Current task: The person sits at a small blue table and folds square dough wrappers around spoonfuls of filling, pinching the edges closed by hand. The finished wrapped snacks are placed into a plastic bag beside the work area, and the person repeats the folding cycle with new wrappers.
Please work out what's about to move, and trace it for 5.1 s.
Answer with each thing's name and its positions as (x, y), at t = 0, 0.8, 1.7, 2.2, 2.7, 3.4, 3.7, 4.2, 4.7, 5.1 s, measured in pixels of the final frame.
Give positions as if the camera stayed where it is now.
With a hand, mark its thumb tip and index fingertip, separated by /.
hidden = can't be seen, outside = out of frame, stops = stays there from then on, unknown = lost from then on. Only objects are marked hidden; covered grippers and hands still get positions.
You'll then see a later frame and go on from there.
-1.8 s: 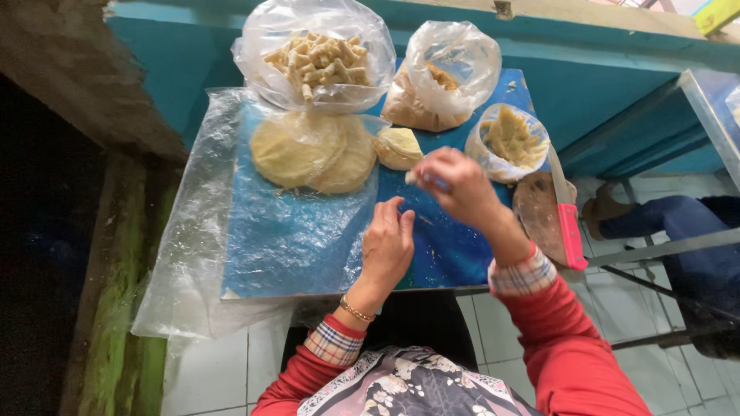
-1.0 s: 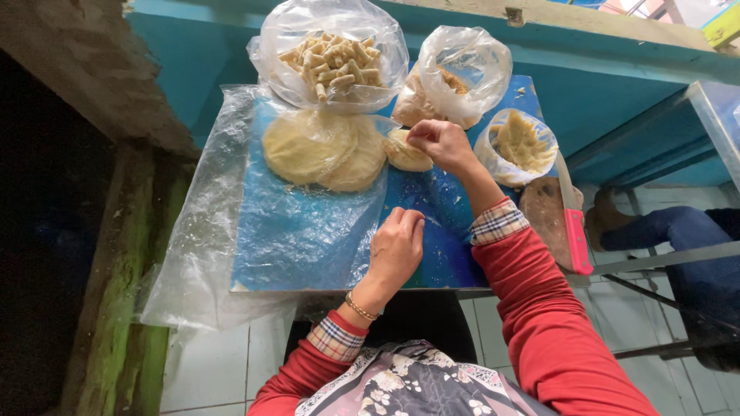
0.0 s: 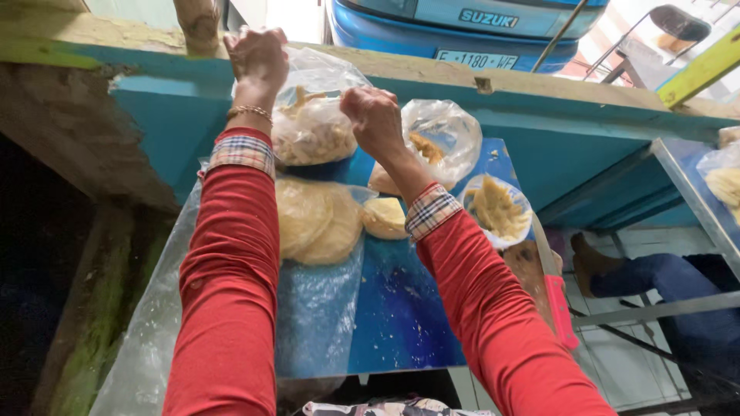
clear plastic bag of rolled snacks: (310, 110) (311, 121) (306, 133) stops
pale dough wrapper: hidden hidden (392, 197) (414, 194) (407, 300) (400, 303) (404, 317) (411, 326) stops
pale dough wrapper: hidden hidden (392, 196) (413, 193) (407, 297) (400, 301) stops
left hand: (291, 34)/(293, 33) (316, 73)/(311, 52) (387, 275)/(389, 264) (385, 252)/(388, 241) (398, 320)/(401, 308) (381, 321)/(385, 297) (391, 333)/(397, 316) stops
right hand: (341, 110)/(343, 114) (353, 139)/(351, 132) (389, 188)/(388, 188) (425, 185)/(420, 186) (411, 291)/(412, 285) (415, 312)/(413, 308) (410, 334)/(405, 321) (492, 235)/(492, 224) (444, 293)/(424, 281) (426, 292)/(394, 278)

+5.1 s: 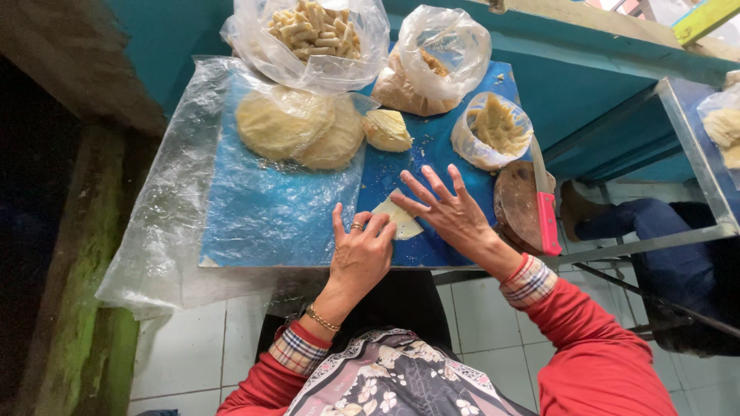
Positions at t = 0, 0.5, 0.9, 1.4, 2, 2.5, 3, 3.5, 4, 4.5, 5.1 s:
small plastic spoon: hidden hidden hidden (433, 64) (431, 61) (448, 56) (410, 210) (410, 214) (429, 56) hidden hidden
left hand: (387, 241)/(392, 228) (386, 236)/(391, 225) (390, 243)/(395, 228) (390, 246)/(394, 228) (389, 244)/(393, 228) (386, 239)/(391, 222) (378, 226)/(388, 212) (379, 234)/(390, 219) (377, 230)/(374, 225) stops
right hand: (422, 205)/(392, 189) (469, 155)/(494, 131) (464, 175)/(470, 156) (436, 79)/(441, 84) (436, 46)/(427, 46) (472, 61)/(463, 59) (431, 203)/(426, 200) (441, 218)/(430, 209) (443, 53)/(443, 54) (429, 214)/(432, 214) (413, 228)/(418, 224)

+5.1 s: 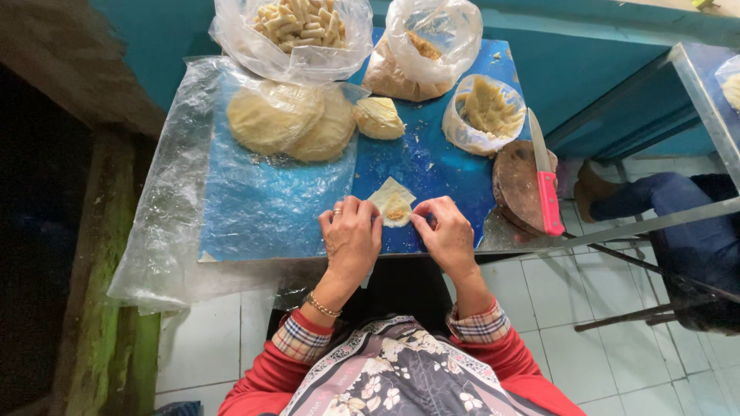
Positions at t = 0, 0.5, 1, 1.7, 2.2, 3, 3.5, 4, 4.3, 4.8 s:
pale dough wrapper: (395, 214) (397, 216) (393, 214) (393, 216) (399, 225) (402, 222) (404, 220) (406, 194) hidden hidden
left hand: (380, 218)/(374, 216) (395, 217)/(392, 212) (386, 219)/(387, 216) (391, 213)/(387, 212) (376, 195)/(383, 192) (398, 232)/(398, 229) (400, 222)/(398, 223) (401, 205)/(397, 203) (388, 204)/(389, 196) (389, 210)/(386, 206)
right hand: (412, 216)/(417, 212) (405, 223)/(405, 209) (401, 220)/(401, 214) (400, 221)/(398, 211) (406, 231)/(408, 229) (407, 226)/(409, 222) (410, 223)/(412, 215) (409, 204)/(408, 190) (365, 40)/(362, 26) (454, 85)/(459, 62)

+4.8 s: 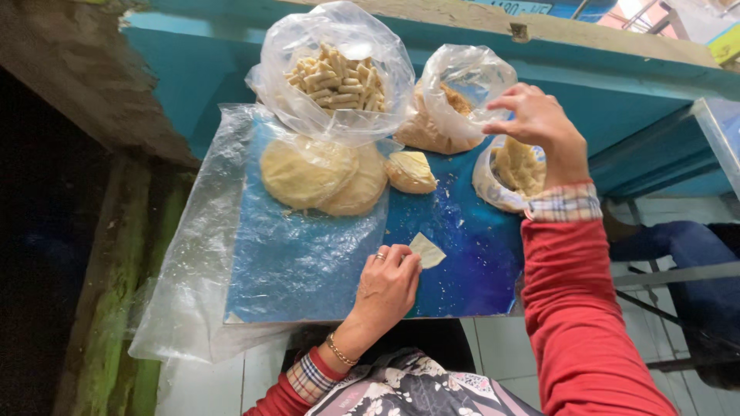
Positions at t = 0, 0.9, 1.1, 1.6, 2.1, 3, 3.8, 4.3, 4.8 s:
right hand: (483, 138)/(488, 115) (499, 195)/(510, 187) (489, 179)/(494, 170) (496, 180)/(489, 163) (491, 172)/(486, 157) (446, 251)/(416, 240) (454, 68)/(457, 68) (468, 122)/(471, 119) (461, 89)/(455, 88)

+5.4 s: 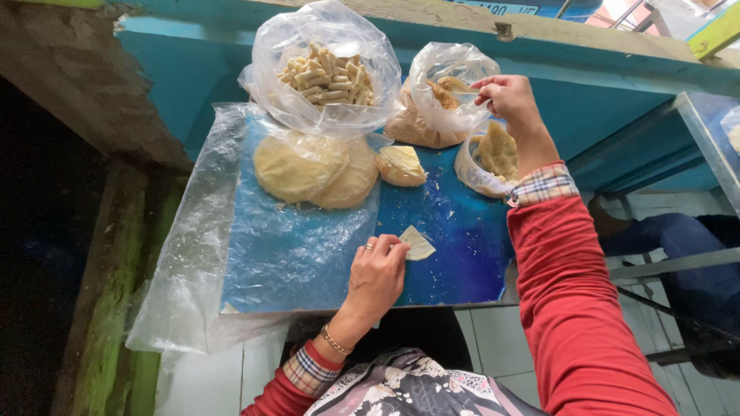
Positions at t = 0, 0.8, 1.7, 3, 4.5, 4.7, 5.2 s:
small plastic spoon: (458, 86) (422, 237) (452, 99) (462, 100) stops
left hand: (403, 256)/(406, 249) (397, 254)/(408, 240) (399, 252)/(393, 248) (394, 252)/(389, 245) (405, 239)/(401, 236) (410, 256)/(410, 251) (408, 240)/(405, 242)
right hand: (484, 90)/(471, 87) (447, 236)/(439, 228) (470, 84)/(470, 79) (422, 251)/(424, 240) (416, 257)/(415, 251) (417, 250)/(418, 246) (418, 249)/(419, 245)

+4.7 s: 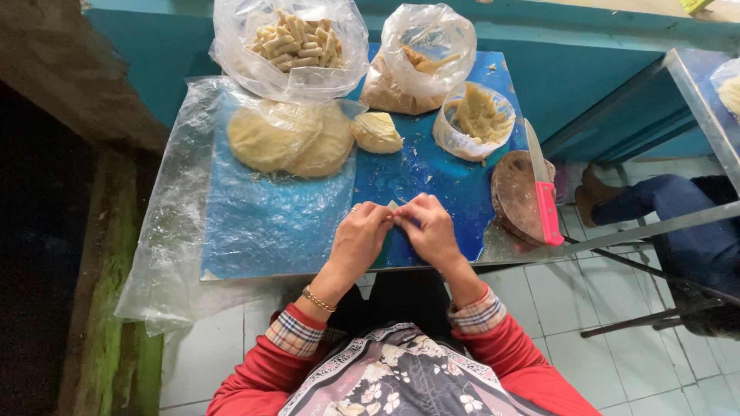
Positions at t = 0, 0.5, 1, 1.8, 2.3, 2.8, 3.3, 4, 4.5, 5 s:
pale dough wrapper: hidden hidden hidden hidden hidden (405, 106) (403, 182) (401, 209) stops
pale dough wrapper: hidden hidden hidden hidden hidden (405, 106) (389, 211) (404, 212) (400, 215) (406, 221)
left hand: (390, 222)/(389, 217) (388, 207)/(385, 209) (384, 212)/(388, 210) (379, 199)/(370, 188) (383, 205)/(380, 194) (374, 193)/(375, 191) (373, 194)/(377, 196) (400, 207)/(403, 204) (380, 223)/(388, 217) (388, 233)/(391, 227)
right hand: (398, 217)/(398, 213) (398, 215)/(398, 211) (397, 213)/(396, 208) (389, 137)/(389, 133) (377, 126)/(383, 117) (409, 104)/(408, 103) (412, 181)/(409, 180) (412, 218)/(409, 203) (416, 232)/(405, 222) (480, 153)/(485, 133)

